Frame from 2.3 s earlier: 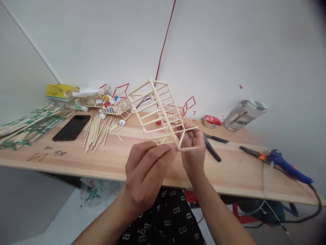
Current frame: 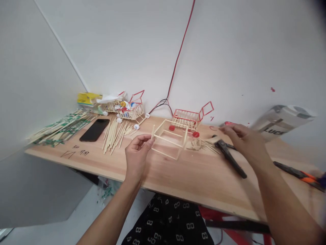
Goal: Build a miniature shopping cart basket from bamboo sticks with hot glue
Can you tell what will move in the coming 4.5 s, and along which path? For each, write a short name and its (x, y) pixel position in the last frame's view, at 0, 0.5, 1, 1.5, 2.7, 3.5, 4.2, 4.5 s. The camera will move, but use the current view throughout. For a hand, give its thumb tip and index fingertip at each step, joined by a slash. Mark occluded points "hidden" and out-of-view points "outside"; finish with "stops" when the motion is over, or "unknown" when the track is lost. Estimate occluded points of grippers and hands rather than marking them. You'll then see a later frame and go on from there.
bamboo stick basket frame: (170, 139) (172, 141) (131, 128) (119, 127) (185, 148) (191, 141) (182, 142) (182, 144)
crumpled beige rag: (195, 144) (199, 148) (233, 154) (287, 163) (204, 127) (207, 127) stops
left hand: (154, 140)/(151, 138) (153, 138)/(149, 135) (116, 130)/(108, 128) (105, 131)/(91, 129) (162, 139)/(159, 137) (171, 132)/(172, 128) (167, 128)/(169, 127) (168, 130)/(170, 129)
right hand: (225, 129)/(220, 132) (201, 147)/(198, 142) unknown

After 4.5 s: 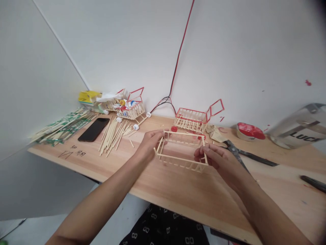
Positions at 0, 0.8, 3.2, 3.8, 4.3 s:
bamboo stick basket frame: (182, 150) (187, 149) (196, 146) (192, 138) (189, 135)
left hand: (167, 133)/(170, 131) (171, 134)/(172, 138) (180, 148)/(180, 145) (177, 144)/(174, 139) (178, 147)/(174, 141)
right hand: (201, 147)/(198, 155) (206, 142)/(202, 148) (231, 137)/(216, 129) (211, 143)/(206, 132) (207, 144)/(202, 131)

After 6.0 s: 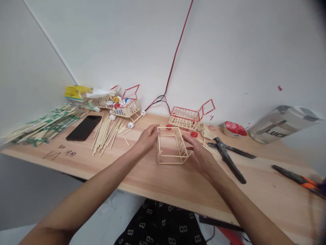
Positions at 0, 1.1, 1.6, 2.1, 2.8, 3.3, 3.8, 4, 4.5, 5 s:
bamboo stick basket frame: (172, 145) (185, 142) (190, 142) (192, 143) (188, 144) (185, 142) (185, 141) (185, 142) (188, 143) (188, 143)
left hand: (159, 130)/(160, 125) (166, 136)/(168, 121) (179, 159)/(183, 131) (179, 162)/(180, 132) (178, 162)/(178, 132) (172, 157)/(171, 129) (174, 157)/(172, 132) (175, 158)/(173, 133) (177, 159)/(173, 131) (176, 159)/(173, 129)
right hand: (194, 147)/(182, 135) (204, 120)/(190, 133) (209, 120)/(191, 130) (204, 157)/(216, 126) (199, 156)/(208, 128) (195, 154)/(203, 127) (192, 151)/(199, 126) (194, 152)/(202, 127) (196, 153)/(205, 129) (196, 154)/(205, 128)

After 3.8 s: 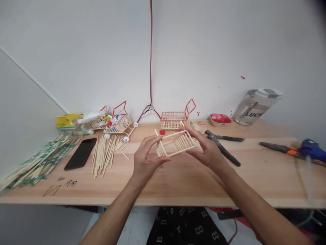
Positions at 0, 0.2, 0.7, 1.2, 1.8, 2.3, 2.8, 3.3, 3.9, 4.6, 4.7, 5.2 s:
left hand: (170, 159)/(162, 138) (171, 159)/(164, 138) (173, 160)/(163, 136) (173, 160)/(163, 135) (173, 155)/(166, 131) (172, 157)/(167, 140) (174, 162)/(169, 143) (177, 167)/(173, 147) (177, 164)/(173, 143) (176, 164)/(172, 144) (176, 163)/(171, 142) (175, 163)/(170, 139)
right hand: (185, 149)/(184, 126) (187, 150)/(187, 126) (189, 151)/(190, 127) (189, 151)/(190, 127) (191, 147)/(194, 124) (173, 144)/(173, 138) (174, 144)/(176, 146) (178, 146)/(182, 152) (175, 146)/(179, 149) (175, 144)/(179, 150) (173, 144)/(177, 148) (170, 152)/(170, 145)

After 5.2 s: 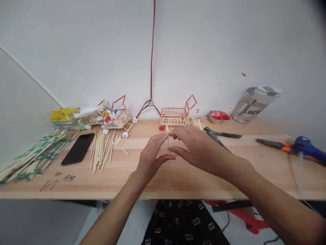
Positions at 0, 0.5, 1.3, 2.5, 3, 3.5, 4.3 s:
left hand: (176, 158)/(171, 134) (177, 159)/(173, 136) (179, 160)/(175, 137) (180, 165)/(174, 137) (150, 133)/(152, 126) (150, 134)/(154, 130) (154, 136)/(157, 132)
right hand: (171, 146)/(171, 140) (175, 142)/(176, 142) (175, 138)/(179, 145) (175, 144)/(178, 145) (183, 158)/(186, 161) (179, 165)/(181, 165) (189, 156)/(188, 154)

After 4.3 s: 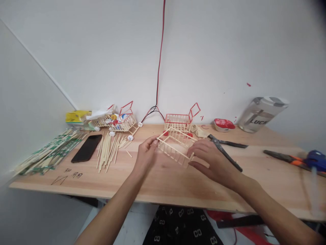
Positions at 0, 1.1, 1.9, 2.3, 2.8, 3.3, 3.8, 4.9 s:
bamboo stick basket frame: (177, 146) (181, 141) (190, 141) (194, 147) (196, 148) (194, 151) (194, 150) (183, 151)
left hand: (158, 140)/(161, 136) (165, 145)/(164, 135) (162, 144)/(161, 137) (171, 154)/(172, 144) (174, 158)/(175, 149) (180, 167)/(176, 140) (180, 166)/(178, 142) (135, 156)/(134, 160)
right hand: (191, 161)/(190, 160) (198, 141)/(194, 136) (210, 137)/(207, 133) (204, 139)/(202, 135) (199, 142)/(198, 137) (197, 143)/(194, 138) (198, 141)/(196, 138) (200, 135)/(195, 132)

